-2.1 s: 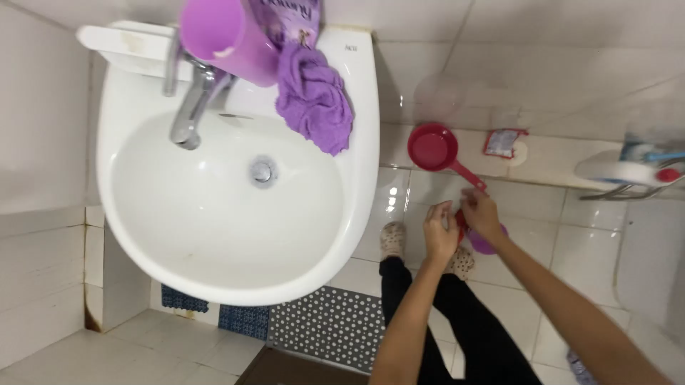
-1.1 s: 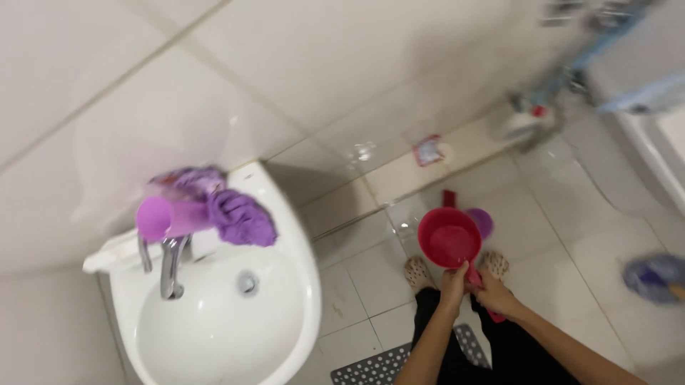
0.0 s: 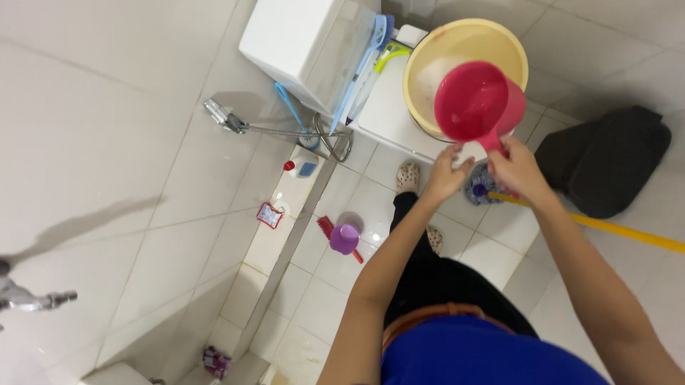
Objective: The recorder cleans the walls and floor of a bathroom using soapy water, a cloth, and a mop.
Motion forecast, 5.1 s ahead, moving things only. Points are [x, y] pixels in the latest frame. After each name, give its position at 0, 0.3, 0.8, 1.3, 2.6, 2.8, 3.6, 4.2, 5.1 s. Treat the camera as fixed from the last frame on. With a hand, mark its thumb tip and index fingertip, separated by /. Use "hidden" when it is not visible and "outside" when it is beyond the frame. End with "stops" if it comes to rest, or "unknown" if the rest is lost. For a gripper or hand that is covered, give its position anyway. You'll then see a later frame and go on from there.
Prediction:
red plastic water dipper: [478, 104] [474, 64] [441, 63] [465, 40] outside outside outside outside outside
left hand: [472, 156]/[460, 140] [447, 135]/[440, 113] [437, 141]/[433, 117] [432, 113]/[422, 101] outside outside outside outside outside
right hand: [490, 148]/[492, 147] [473, 113]/[480, 109] [457, 108]/[458, 113] [502, 119]/[503, 115] outside outside outside outside outside

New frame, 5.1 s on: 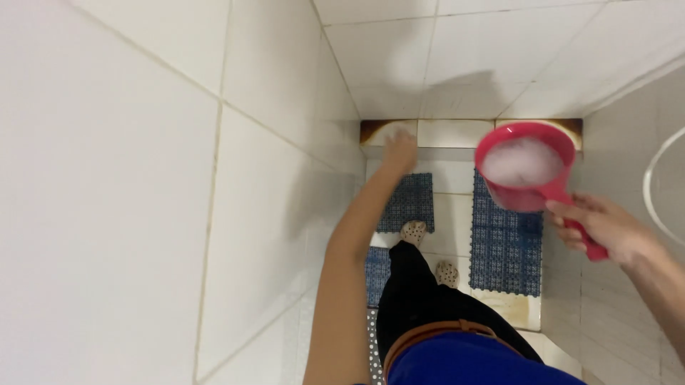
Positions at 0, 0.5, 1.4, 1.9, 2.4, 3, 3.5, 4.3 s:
red plastic water dipper: [524, 167] [374, 4] [514, 126] [417, 32] [520, 89] [510, 41] [548, 131] [519, 120]
left hand: [410, 151]/[410, 136] [318, 60]/[321, 26] [387, 75]/[379, 71] [387, 50]/[393, 51] unknown
right hand: [556, 204]/[554, 205] [403, 39]/[402, 43] [523, 148]/[522, 150] [439, 64]/[439, 66] [530, 117]/[528, 122] [527, 75]/[522, 76] [549, 156]/[542, 160] [530, 142]/[527, 144]

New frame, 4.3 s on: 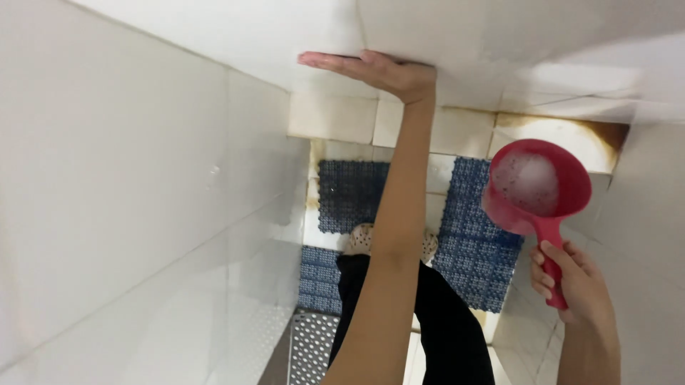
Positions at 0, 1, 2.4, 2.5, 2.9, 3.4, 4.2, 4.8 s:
red plastic water dipper: [536, 189] [547, 190] [629, 322] [627, 318] [672, 263] outside [652, 234] [644, 242]
left hand: [368, 55]/[313, 53] [414, 87]/[430, 62] outside outside outside outside [551, 66]/[580, 73] [604, 95]/[643, 103]
right hand: [546, 240]/[540, 239] [559, 243]/[552, 244] [612, 356]/[605, 357] [613, 360]/[606, 358] [622, 292]/[620, 292] [675, 302]/[662, 297] [619, 268]/[609, 267] [617, 271]/[609, 270]

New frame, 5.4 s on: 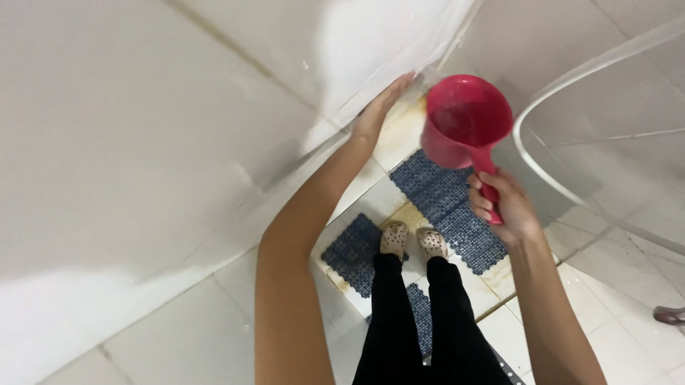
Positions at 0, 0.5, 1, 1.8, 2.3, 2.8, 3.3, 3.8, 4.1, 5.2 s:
red plastic water dipper: [467, 122] [491, 236] [413, 322] [359, 380] [400, 333] [375, 360] [374, 347] outside outside [484, 302]
left hand: [381, 99]/[410, 79] [256, 286]/[255, 250] outside [325, 361]/[319, 341] [343, 373]/[337, 348] outside/[369, 377] outside [316, 370]/[300, 360] [318, 378]/[300, 369] outside
right hand: [484, 175]/[478, 170] [508, 265]/[507, 265] [435, 348]/[436, 341] outside [433, 359]/[428, 350] [411, 381]/[408, 374] [402, 370]/[398, 352] outside outside [508, 330]/[510, 330]

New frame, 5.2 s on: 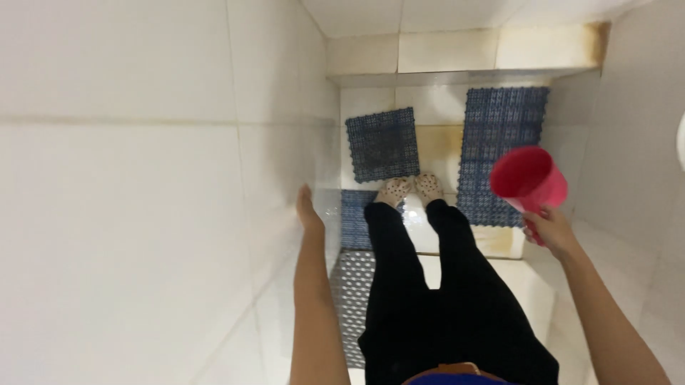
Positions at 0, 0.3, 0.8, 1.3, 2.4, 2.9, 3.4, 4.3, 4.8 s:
red plastic water dipper: [528, 180] [535, 207] [561, 244] outside outside outside outside outside outside
left hand: [299, 194]/[303, 186] [337, 178]/[336, 174] [452, 206]/[454, 204] [511, 358]/[511, 354] outside outside outside outside outside
right hand: [526, 215]/[525, 218] [519, 235]/[516, 236] [521, 276]/[514, 276] outside outside outside outside outside outside

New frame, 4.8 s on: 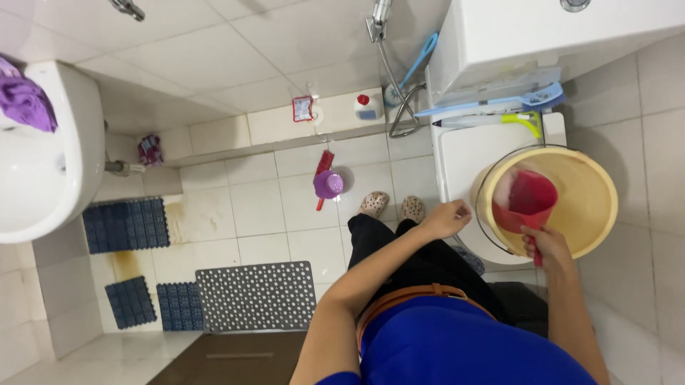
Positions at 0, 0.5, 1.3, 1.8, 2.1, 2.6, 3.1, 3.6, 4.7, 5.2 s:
red plastic water dipper: [524, 201] [512, 195] [213, 327] [136, 358] [90, 322] [24, 319] outside outside outside hidden
left hand: [470, 216]/[467, 212] [488, 201]/[463, 170] [221, 350]/[199, 342] [158, 372]/[146, 370] [116, 336]/[106, 337] [42, 336]/[39, 335] outside outside outside outside
right hand: [522, 229]/[527, 231] [525, 258]/[523, 251] [257, 341]/[256, 325] [157, 368]/[162, 356] [103, 329]/[112, 320] [38, 319]/[46, 302] outside/[5, 317] outside outside unknown

